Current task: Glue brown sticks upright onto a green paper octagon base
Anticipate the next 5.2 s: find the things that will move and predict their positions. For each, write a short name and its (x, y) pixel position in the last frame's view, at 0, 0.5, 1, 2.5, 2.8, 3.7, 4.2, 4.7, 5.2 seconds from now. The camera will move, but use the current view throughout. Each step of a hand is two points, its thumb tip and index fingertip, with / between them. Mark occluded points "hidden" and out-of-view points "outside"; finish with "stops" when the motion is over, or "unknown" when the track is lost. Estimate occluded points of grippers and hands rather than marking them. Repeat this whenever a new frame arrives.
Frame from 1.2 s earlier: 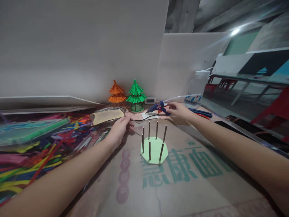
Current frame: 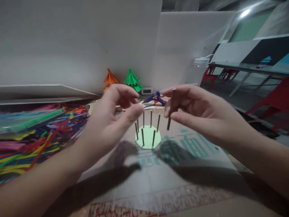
brown stick: (171, 110) (172, 127) (169, 131) (164, 136) stops
left hand: (146, 108)/(137, 100) (144, 152)/(139, 119) (145, 144)/(144, 125) (146, 151)/(149, 126) stops
right hand: (166, 115)/(163, 100) (171, 127)/(170, 127) (168, 132)/(167, 133) (161, 135)/(163, 138) (161, 136)/(163, 138) stops

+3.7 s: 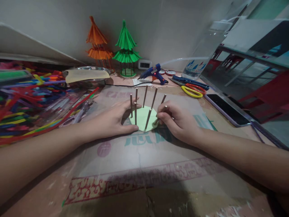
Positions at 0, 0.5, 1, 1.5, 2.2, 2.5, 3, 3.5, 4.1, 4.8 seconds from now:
right hand: (157, 113)/(158, 117) (156, 114)/(158, 118) (155, 113)/(158, 118) (155, 114)/(157, 118) (155, 114)/(158, 118) (157, 114)/(157, 112) (164, 117)/(158, 102) (163, 117)/(156, 102) (164, 117)/(155, 105) (163, 119)/(155, 105)

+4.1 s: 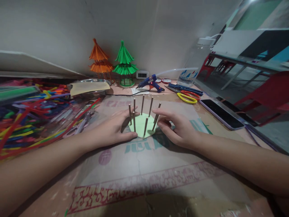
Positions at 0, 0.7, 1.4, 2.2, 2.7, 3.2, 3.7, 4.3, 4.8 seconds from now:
brown stick: (155, 122) (155, 122) (156, 122) (156, 122) (155, 122) (155, 122) (155, 122) (154, 119) (156, 110)
green paper octagon base with upright sticks: (143, 125) (142, 126) (143, 126) (143, 125) (142, 125) (143, 125) (143, 125) (143, 121) (142, 116)
left hand: (138, 135)/(142, 112) (138, 135)/(142, 112) (137, 134)/(142, 114) (137, 135)/(142, 113) (137, 134)/(141, 112) (137, 135)/(140, 111) (137, 134)/(140, 112) (135, 128)/(136, 105) (133, 125)/(132, 101)
right hand: (160, 124)/(151, 113) (160, 125)/(151, 113) (156, 125)/(151, 116) (153, 124)/(153, 128) (152, 124)/(154, 128) (152, 124)/(153, 128) (159, 123)/(155, 108) (166, 113)/(163, 105) (158, 114)/(157, 102)

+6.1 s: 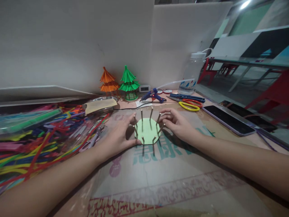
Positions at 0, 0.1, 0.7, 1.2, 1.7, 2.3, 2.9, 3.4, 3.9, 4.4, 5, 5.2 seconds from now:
green paper octagon base with upright sticks: (147, 131) (148, 133) (149, 136) (150, 140) (150, 140) (153, 149) (153, 149) (154, 149) (153, 149) (154, 149) (151, 137) (150, 139)
right hand: (161, 121)/(160, 114) (161, 121)/(159, 115) (162, 130)/(156, 116) (163, 131)/(155, 117) (162, 129)/(156, 116) (160, 134)/(157, 130) (161, 137)/(159, 132) (160, 138)/(159, 132) (162, 136)/(159, 132) (160, 132)/(162, 129) (168, 139)/(163, 138) (166, 130)/(165, 128)

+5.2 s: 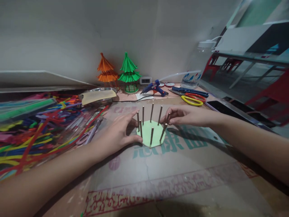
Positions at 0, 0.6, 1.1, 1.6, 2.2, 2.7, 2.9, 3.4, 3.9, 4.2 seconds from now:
green paper octagon base with upright sticks: (151, 133) (149, 135) (154, 132) (153, 128) (153, 125) stops
left hand: (144, 140)/(141, 109) (144, 148)/(144, 114) (141, 139)/(142, 116) (141, 135)/(141, 114) (139, 134)/(142, 130) (138, 133)/(141, 134) (137, 133)/(140, 134) (138, 134)/(141, 132) (136, 132)/(137, 132) (138, 135)/(131, 138)
right hand: (169, 124)/(167, 122) (162, 133)/(169, 125) (173, 130)/(181, 129) (164, 135)/(172, 133) (166, 128)/(166, 127) (166, 127)/(164, 128) stops

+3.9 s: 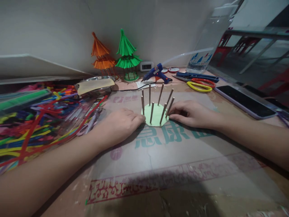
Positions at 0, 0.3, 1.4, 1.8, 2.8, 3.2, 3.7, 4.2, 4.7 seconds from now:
green paper octagon base with upright sticks: (155, 115) (155, 114) (154, 115) (152, 113) (147, 109) stops
left hand: (138, 122)/(139, 122) (140, 125)/(132, 128) (141, 123)/(144, 121) (138, 123)/(141, 119) (134, 116)/(132, 117) (142, 115)/(139, 115) (138, 110)/(137, 112) (133, 108)/(136, 107) (100, 100)/(103, 103)
right hand: (170, 117)/(167, 118) (170, 117)/(168, 118) (169, 113)/(169, 115) (176, 96)/(177, 100) (172, 102)/(169, 100) (166, 103)/(162, 99) (164, 108)/(161, 111) (166, 106)/(161, 108) (168, 103)/(165, 107)

